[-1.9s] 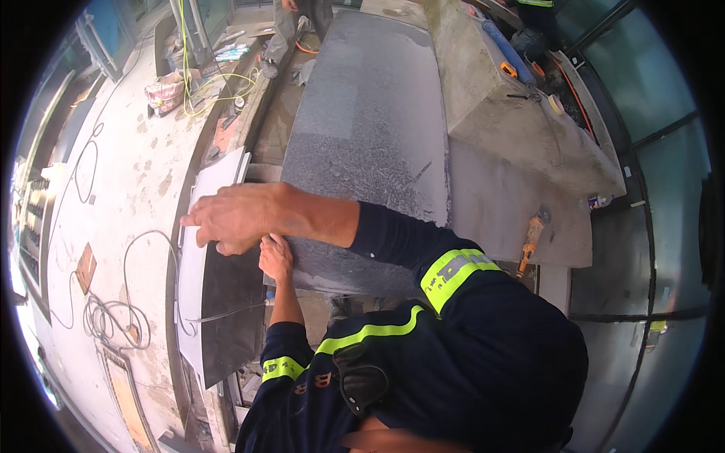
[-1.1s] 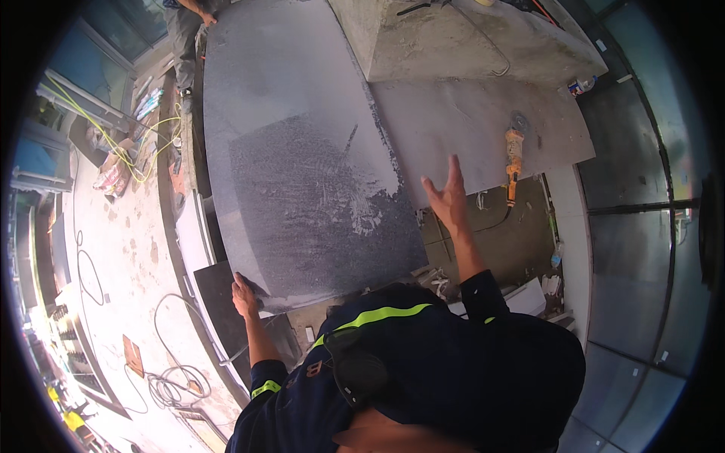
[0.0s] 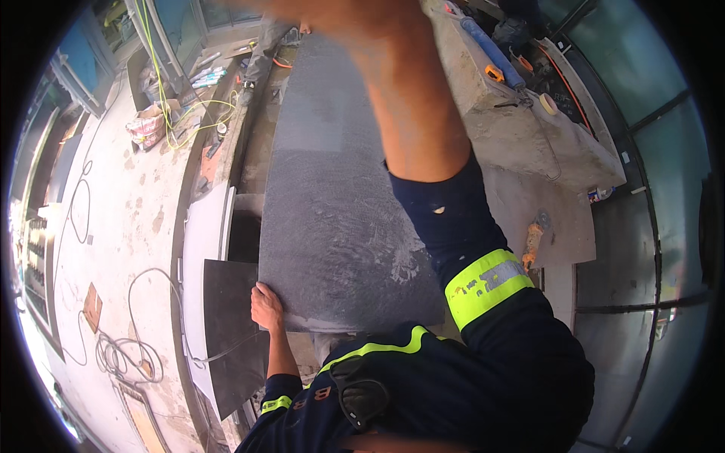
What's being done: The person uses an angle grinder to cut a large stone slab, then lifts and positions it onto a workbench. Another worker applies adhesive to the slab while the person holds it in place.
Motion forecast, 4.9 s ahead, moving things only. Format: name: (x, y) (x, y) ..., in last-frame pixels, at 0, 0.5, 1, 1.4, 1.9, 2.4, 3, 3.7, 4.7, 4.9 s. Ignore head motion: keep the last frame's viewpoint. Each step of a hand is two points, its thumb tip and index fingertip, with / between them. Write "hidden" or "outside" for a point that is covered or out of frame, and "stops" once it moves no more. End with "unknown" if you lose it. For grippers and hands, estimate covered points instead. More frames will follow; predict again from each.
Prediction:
large gray stone slab: (340, 181) (353, 165) (356, 165) (360, 164) (363, 177) (353, 192) (358, 176) (386, 183) (397, 182) (388, 172)
left hand: (260, 283)/(262, 292) (262, 295)/(266, 309) (254, 294)/(263, 308) (259, 291)/(264, 303) (262, 292)/(266, 305) (262, 295)/(267, 309) (239, 288)/(247, 294) (308, 293)/(313, 313) (335, 286)/(344, 301) (330, 287)/(340, 302)
right hand: outside (417, 288)/(443, 269) (428, 296)/(426, 298) (429, 297)/(430, 298) (441, 299)/(447, 303) (459, 288)/(469, 284) (451, 293)/(452, 294) (521, 243)/(520, 251) (526, 250)/(532, 253) (525, 267)/(533, 269)

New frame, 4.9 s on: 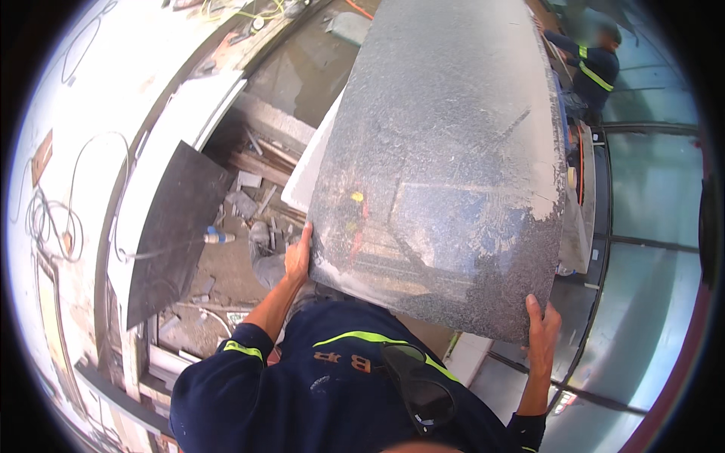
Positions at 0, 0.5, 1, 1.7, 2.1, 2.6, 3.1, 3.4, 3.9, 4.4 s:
large gray stone slab: (444, 147) (451, 168) (450, 162) (455, 164) (456, 164) (452, 166) (454, 160) (578, 310) (421, 134) (296, 77)
left hand: (310, 227)/(307, 246) (299, 222)/(304, 239) (297, 215)/(305, 226) (301, 215)/(313, 223) (299, 212)/(311, 221) (300, 210)/(310, 217) (299, 214)/(309, 223) (310, 201)/(309, 192) outside/(489, 433) unknown
right hand: (533, 297)/(530, 301) (546, 349)/(548, 329) (513, 403)/(520, 355) (514, 409)/(514, 403) (517, 401)/(515, 395) (508, 411)/(508, 407) (519, 400)/(518, 397) (508, 400)/(518, 387) (321, 252)/(312, 257) (298, 219)/(271, 221)

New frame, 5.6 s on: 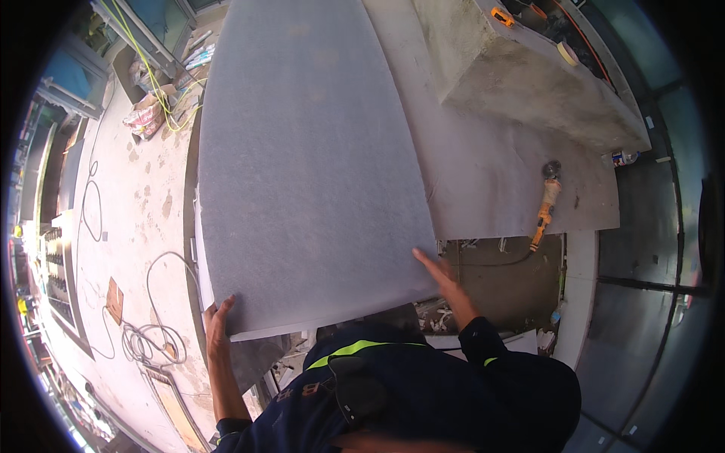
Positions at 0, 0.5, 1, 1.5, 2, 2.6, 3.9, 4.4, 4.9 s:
large gray stone slab: (308, 153) (335, 137) (348, 123) (346, 119) (350, 121) stops
left hand: (231, 306)/(220, 299) (247, 280)/(238, 284) (264, 259)/(259, 262) (266, 257)/(264, 257) (274, 257)/(271, 257) (277, 254)/(276, 255) (290, 299)/(285, 292) (342, 320)/(343, 312) (274, 313)/(276, 308)
right hand: (414, 251)/(426, 260) (431, 253)/(435, 259) (434, 249)/(442, 259) (430, 245)/(434, 251) (435, 243)/(444, 249) (439, 256)/(463, 263) (348, 411)/(342, 409) (348, 399)/(350, 396) (400, 375)/(401, 372)

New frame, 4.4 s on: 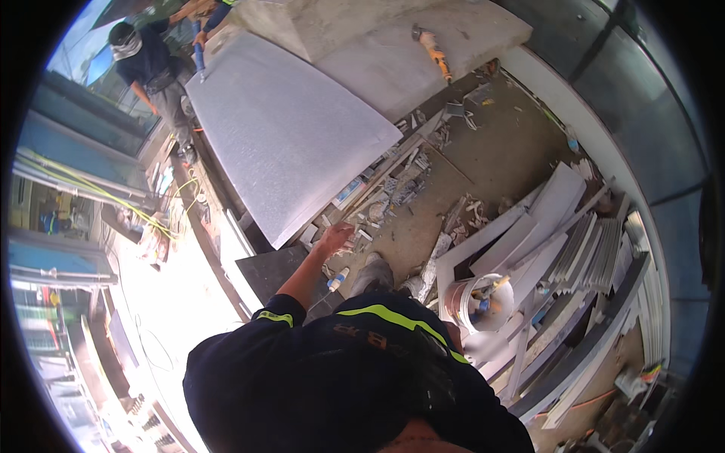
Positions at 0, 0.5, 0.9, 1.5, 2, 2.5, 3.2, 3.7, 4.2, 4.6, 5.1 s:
left hand: (352, 229)/(353, 228) (302, 267)/(304, 266) (271, 251)/(269, 251) (260, 195)/(247, 200) (258, 198)/(241, 204) (257, 197)/(242, 205) (258, 199)/(243, 206) (258, 199)/(243, 206) (258, 200)/(243, 206) (251, 176)/(230, 167) (245, 58)/(235, 52)
right hand: (437, 327)/(438, 324) (453, 257)/(455, 258) (375, 178)/(379, 173) (356, 139)/(359, 131) (346, 116)/(355, 102) (345, 115)/(354, 101) unknown

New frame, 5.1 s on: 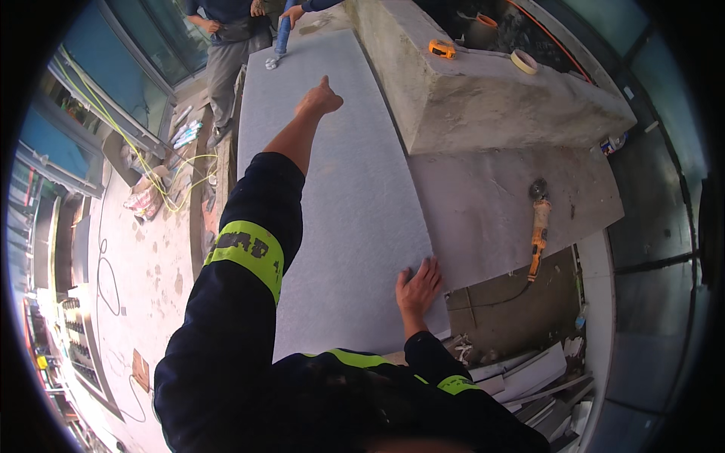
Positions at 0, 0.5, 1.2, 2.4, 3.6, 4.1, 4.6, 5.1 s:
left hand: (331, 101)/(324, 77) (343, 89)/(331, 66) (339, 97)/(331, 72) (285, 338)/(268, 335) outside outside outside outside
right hand: (409, 271)/(427, 260) (408, 272)/(426, 260) (408, 272)/(427, 260) (419, 259)/(436, 251) (275, 351)/(270, 334) (232, 452)/(231, 446) (184, 432)/(187, 431) (197, 434)/(204, 432)

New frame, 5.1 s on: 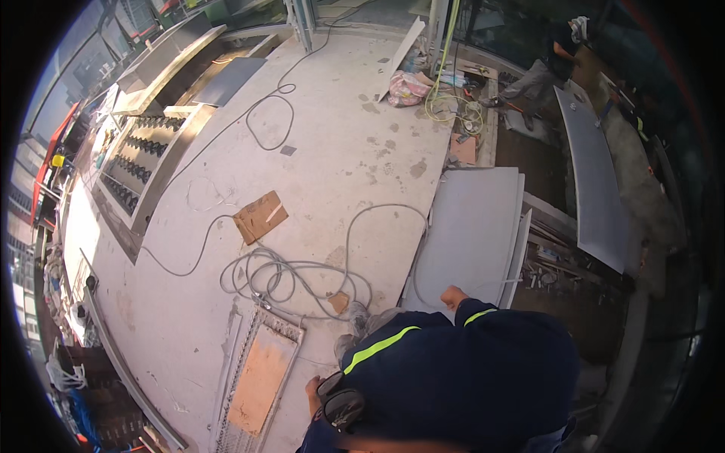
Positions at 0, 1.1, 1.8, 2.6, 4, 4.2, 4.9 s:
left hand: (317, 375)/(320, 373) (385, 74)/(384, 78) (419, 86)/(416, 91) (499, 52)/(499, 55) (509, 59)/(509, 63) stops
right hand: (442, 301)/(444, 303) (472, 195)/(469, 195) (505, 116)/(502, 119) (544, 71)/(542, 74) (527, 56)/(526, 60) stops

